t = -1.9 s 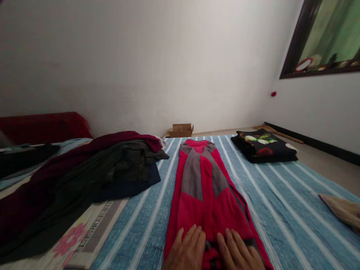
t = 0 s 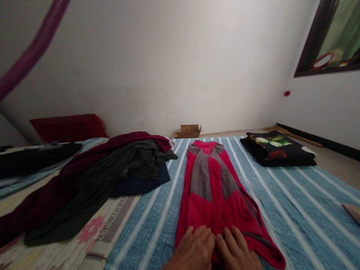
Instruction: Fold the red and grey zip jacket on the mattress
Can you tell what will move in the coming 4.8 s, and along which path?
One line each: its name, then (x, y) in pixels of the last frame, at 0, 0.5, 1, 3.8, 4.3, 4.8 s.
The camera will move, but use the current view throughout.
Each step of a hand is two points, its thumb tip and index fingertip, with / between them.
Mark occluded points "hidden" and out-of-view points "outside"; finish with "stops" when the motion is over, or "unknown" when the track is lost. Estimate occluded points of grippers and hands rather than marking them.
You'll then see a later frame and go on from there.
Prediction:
red and grey zip jacket: (217, 195) (216, 194) (216, 194) (220, 207) (211, 167) (203, 172)
left hand: (206, 259)/(215, 238) (206, 259)/(214, 236) (204, 263)/(214, 238) (228, 206)/(234, 195) unknown

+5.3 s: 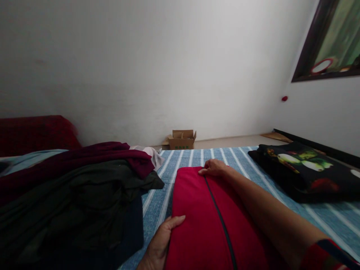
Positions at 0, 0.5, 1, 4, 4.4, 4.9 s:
red and grey zip jacket: (211, 221) (219, 220) (220, 226) outside outside outside
left hand: (188, 218)/(194, 212) (183, 188)/(172, 179) (209, 201)/(200, 189) outside/(264, 249) outside/(260, 267) outside
right hand: (199, 172)/(205, 171) (208, 170)/(208, 167) (203, 190)/(201, 177) outside (259, 241)/(260, 242) (249, 225)/(252, 232)

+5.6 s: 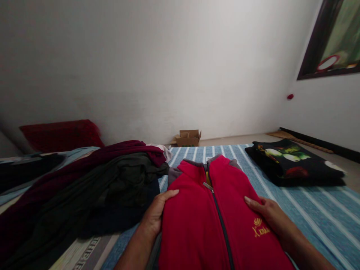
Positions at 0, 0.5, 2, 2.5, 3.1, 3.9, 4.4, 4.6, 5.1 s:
red and grey zip jacket: (217, 218) (214, 222) (212, 210) (207, 211) (210, 216) (217, 229) stops
left hand: (179, 194)/(183, 194) (187, 186)/(186, 186) (187, 186)/(188, 183) (187, 187)/(188, 183) (186, 185)/(184, 182) (214, 208)/(207, 192) (214, 223)/(215, 209) (213, 227)/(216, 216) (239, 248)/(228, 216)
right hand: (241, 199)/(239, 205) (242, 195)/(240, 206) (230, 179)/(233, 179) (190, 176)/(197, 176) (196, 169)/(201, 173) (211, 200)/(212, 194) outside/(216, 229) outside/(216, 233) (279, 261)/(272, 245)

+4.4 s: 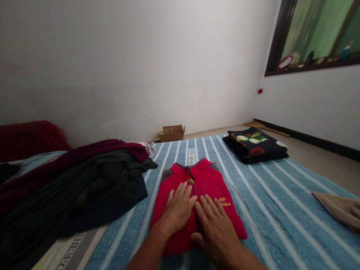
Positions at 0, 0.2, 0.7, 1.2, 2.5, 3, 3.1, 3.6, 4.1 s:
left hand: (192, 200)/(194, 191) (192, 204)/(196, 196) (211, 213)/(204, 193) (212, 216)/(205, 196) (208, 215)/(203, 198) stops
right hand: (191, 238)/(195, 204) (194, 238)/(194, 207) (237, 214)/(236, 207) (230, 205)/(232, 203) (209, 163)/(212, 167) (210, 162)/(211, 166) (209, 161)/(210, 165) (211, 164)/(211, 167) (194, 173)/(198, 169)

